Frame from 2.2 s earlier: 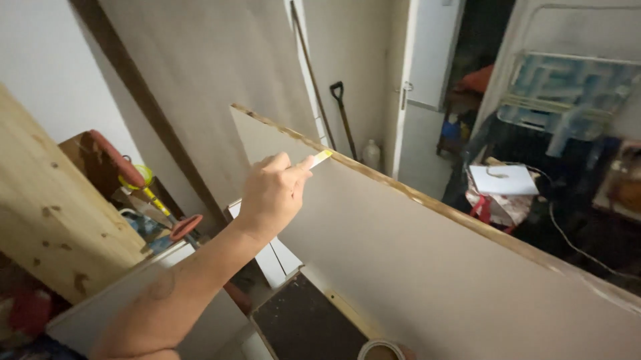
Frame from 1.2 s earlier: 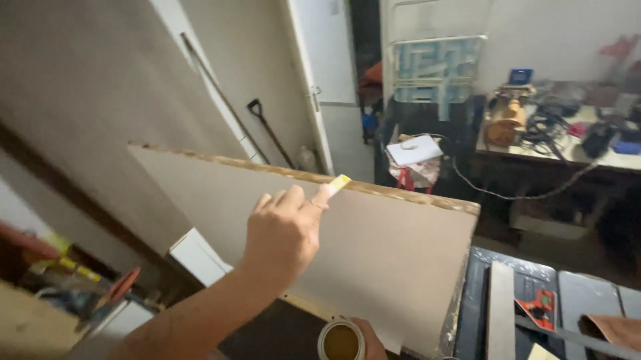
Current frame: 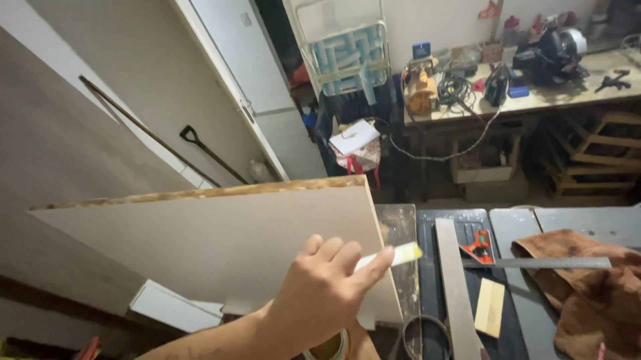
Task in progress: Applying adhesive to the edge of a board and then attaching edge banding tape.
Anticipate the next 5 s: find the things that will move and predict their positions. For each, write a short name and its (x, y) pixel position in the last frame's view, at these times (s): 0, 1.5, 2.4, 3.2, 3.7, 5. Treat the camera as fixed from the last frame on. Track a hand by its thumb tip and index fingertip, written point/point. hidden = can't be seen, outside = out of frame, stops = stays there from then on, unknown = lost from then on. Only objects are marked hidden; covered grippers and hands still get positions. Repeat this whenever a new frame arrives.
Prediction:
flat glue spreader stick: (391, 257) outside outside outside outside outside
yellow can of adhesive: (327, 347) outside stops
left hand: (368, 262)/(386, 252) outside outside outside outside outside
right hand: outside/(323, 318) outside/(314, 358) outside outside outside outside

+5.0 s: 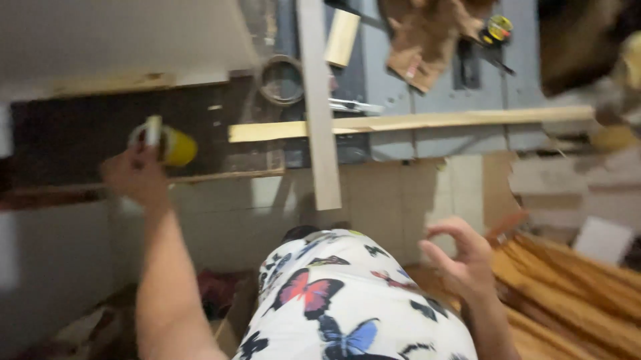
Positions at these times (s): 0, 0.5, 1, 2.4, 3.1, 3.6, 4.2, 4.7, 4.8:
loosely curled edge banding strip: hidden (620, 107) (620, 107) (434, 110) (373, 23) (315, 29) (330, 27) outside outside
tight roll of edge banding tape: hidden (627, 103) (627, 103) (517, 63) (505, 66) stops
left hand: (149, 143)/(144, 147) (294, 164)/(290, 157) (445, 155)/(453, 135) (457, 131)/(456, 124) (499, 25)/(486, 34) (438, 32)/(424, 3) outside outside outside/(363, 3)
right hand: (424, 243)/(429, 232) (440, 204)/(447, 191) (591, 139)/(629, 129) (510, 91)/(513, 81) (411, 112)/(406, 79) (355, 117)/(353, 109) (438, 47)/(433, 39) outside outside

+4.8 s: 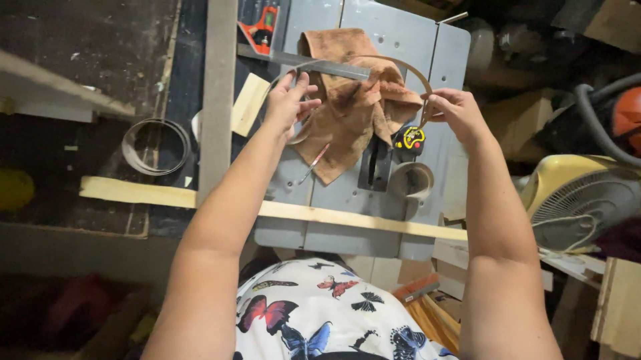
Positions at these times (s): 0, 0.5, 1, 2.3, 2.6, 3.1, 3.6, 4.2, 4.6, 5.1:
loosely curled edge banding strip: (359, 57) (352, 62) (349, 53) (333, 24) (332, 23) (329, 24) (334, 19) (353, 17) stops
coiled gray edge banding strip: (156, 147) (156, 147) (156, 147) (156, 147) (156, 147) (156, 147) (156, 147) (152, 146) (156, 153) (213, 242)
left hand: (306, 73)/(292, 72) (316, 140)/(307, 128) (303, 131)/(306, 129) (316, 134)/(317, 138) (314, 140)/(311, 133) (309, 128)/(308, 128) (297, 124)/(297, 114) (195, 161)/(188, 148) (178, 177)/(182, 180) (229, 261)/(212, 261)
right hand: (428, 98)/(423, 97) (419, 76)/(413, 79) (419, 54)/(415, 58) (335, 143)/(332, 134) (334, 139)/(334, 136) (330, 129)/(333, 128) (330, 132)/(330, 131) (338, 135)/(339, 123) (287, 191)/(287, 181) (249, 232)/(253, 223)

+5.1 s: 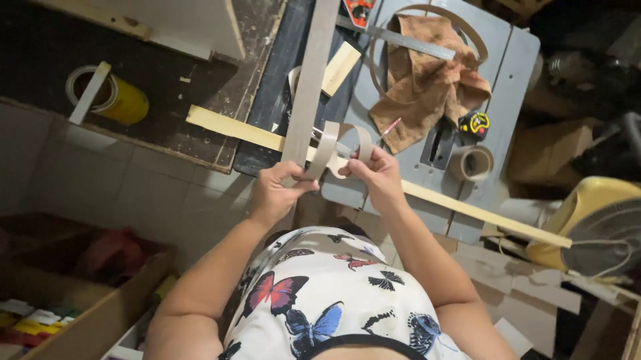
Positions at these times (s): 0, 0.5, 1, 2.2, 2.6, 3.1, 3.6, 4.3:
coiled gray edge banding strip: (335, 148) (384, 174) (481, 209) (412, 185) (407, 189) (406, 188) (392, 174) (368, 160)
long gray wooden slat: (311, 80) (311, 80) (311, 80) (311, 80) (311, 80) (311, 80) (299, 78) (226, 56)
left hand: (323, 185)/(309, 182) (313, 165)/(309, 159) (327, 184)/(327, 180) (270, 157)/(265, 156) (312, 173)/(306, 169) (345, 169)/(341, 168) (274, 182)/(248, 158) (299, 171)/(294, 155)
right hand: (346, 162)/(350, 155) (435, 166)/(426, 168) (551, 187)/(547, 205) (520, 219)/(522, 226) (476, 207)/(491, 190) (351, 184)/(345, 176) (350, 166)/(346, 158) (322, 160)/(322, 157)

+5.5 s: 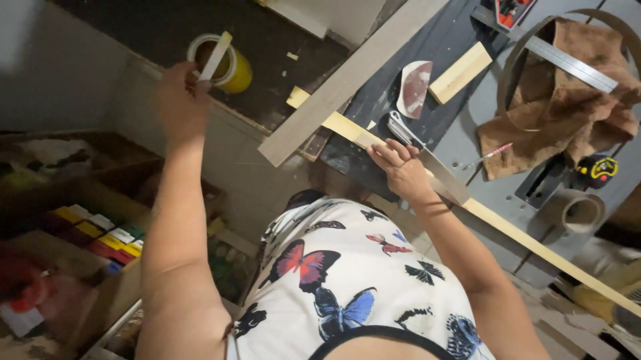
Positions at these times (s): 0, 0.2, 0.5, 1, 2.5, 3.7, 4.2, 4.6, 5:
flat glue spreader stick: (214, 58) (186, 55) (189, 62) (204, 63) (143, 49) (342, 154) (341, 153) (352, 152) (361, 159)
coiled gray edge banding strip: (442, 176) (443, 178) (443, 177) (443, 179) (443, 179) (437, 177) (466, 192) (473, 196) (473, 196)
left hand: (206, 83)/(200, 69) (165, 69)/(172, 68) (164, 71)/(180, 55) (183, 74)/(199, 62) (148, 67)/(143, 42) (338, 162)/(341, 158) (335, 160)/(336, 152) (342, 161)/(344, 152) (353, 167)/(356, 158)
right hand: (394, 165)/(371, 151) (393, 165)/(370, 149) (388, 160)/(371, 149) (386, 161)/(370, 150) (387, 161)/(371, 150) (384, 163)/(367, 153) (413, 183)/(398, 172) (420, 185)/(402, 173) (420, 185)/(402, 173)

